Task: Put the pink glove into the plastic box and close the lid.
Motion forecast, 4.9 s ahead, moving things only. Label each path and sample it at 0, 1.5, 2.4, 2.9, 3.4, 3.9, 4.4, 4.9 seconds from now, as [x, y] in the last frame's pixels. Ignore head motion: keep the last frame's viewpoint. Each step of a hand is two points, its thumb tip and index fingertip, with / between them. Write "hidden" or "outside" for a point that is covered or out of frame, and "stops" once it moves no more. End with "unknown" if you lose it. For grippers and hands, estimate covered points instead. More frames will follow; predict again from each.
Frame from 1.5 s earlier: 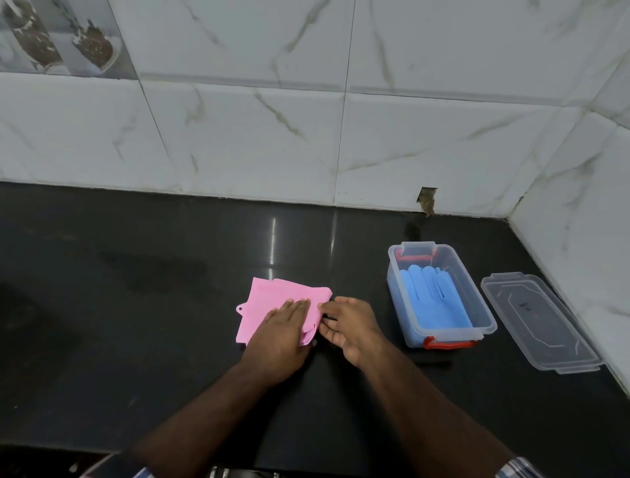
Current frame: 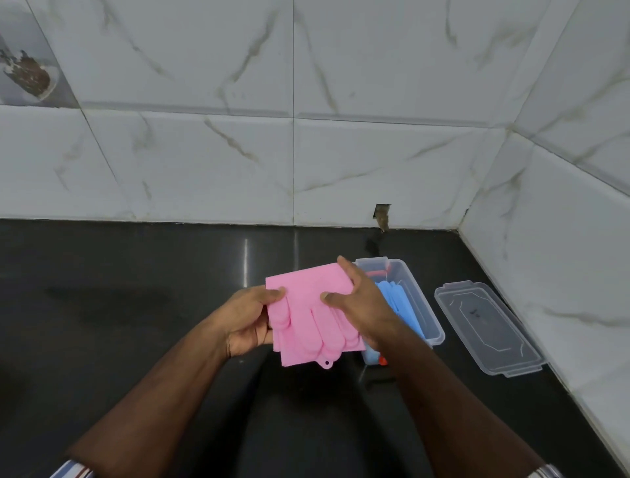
pink rubber glove: [313, 313] [344, 300] [352, 308] [350, 310] [351, 309] [350, 311] [342, 302] [317, 300]
clear plastic box with red latches: [399, 309] [399, 309] [399, 309] [399, 309] [399, 309] [349, 314] [347, 311] [319, 309]
left hand: [283, 296]/[295, 297] [334, 293]/[321, 272] [332, 303]/[325, 274] [329, 313]/[322, 286] [330, 300]/[326, 289] [341, 332]/[340, 287] [298, 293]/[322, 300] [303, 309]/[309, 300]
right hand: [322, 290]/[339, 255] [358, 283]/[363, 256] [361, 291]/[351, 266] [369, 313]/[355, 286] [364, 300]/[352, 278] [363, 325]/[348, 294] [334, 312]/[328, 304] [327, 308]/[329, 282]

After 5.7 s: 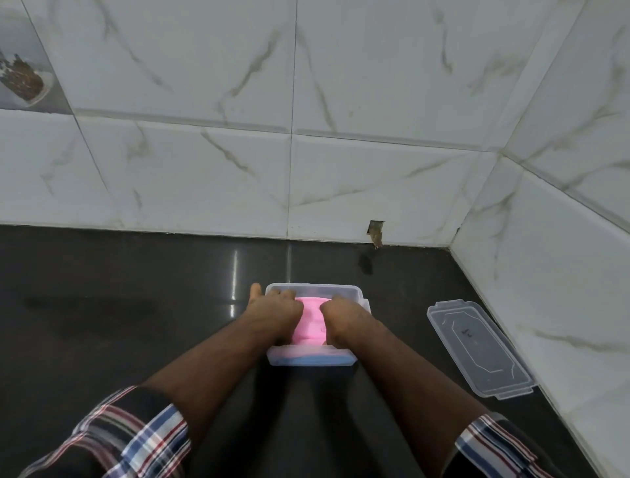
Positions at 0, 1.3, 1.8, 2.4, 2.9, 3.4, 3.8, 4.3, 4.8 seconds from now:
clear plastic lid: [479, 349] [478, 350] [490, 317] [390, 274] [327, 301] [322, 314] stops
left hand: [290, 333]/[293, 310] [413, 349]/[402, 331] [432, 304]/[420, 305] [321, 272]/[326, 265] [266, 284]/[279, 282] [266, 301]/[278, 293] [266, 302]/[273, 299] [310, 295]/[294, 268] [310, 304]/[291, 275]
right hand: [327, 337]/[328, 319] [442, 346]/[445, 333] [457, 290]/[454, 293] [398, 268]/[401, 259] [371, 291]/[367, 288] [368, 302]/[365, 301] [368, 306]/[366, 303] [333, 293]/[339, 272] [331, 298]/[338, 278]

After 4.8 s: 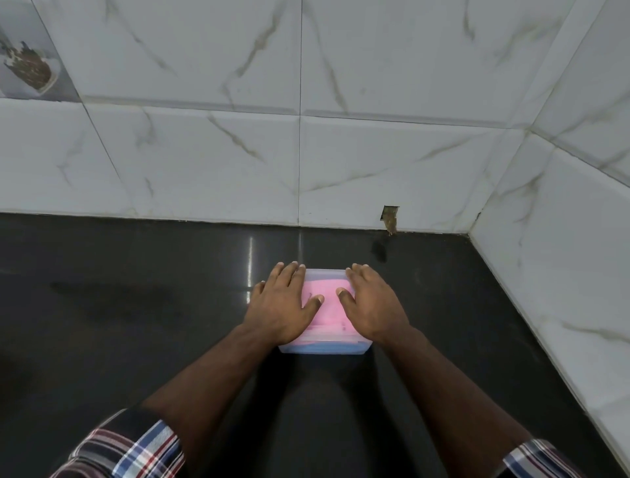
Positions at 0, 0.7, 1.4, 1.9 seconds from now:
pink rubber glove: [328, 306] [328, 306] [324, 298] [318, 253]
clear plastic box with red latches: [326, 317] [326, 317] [324, 307] [317, 260]
clear plastic lid: [327, 304] [326, 304] [324, 295] [317, 250]
left hand: [320, 292]/[300, 262] [317, 291]/[301, 263] [304, 339]/[308, 317] [298, 282]/[303, 266]
right hand: [341, 286]/[349, 265] [342, 287]/[347, 267] [348, 343]/[342, 319] [332, 273]/[326, 259]

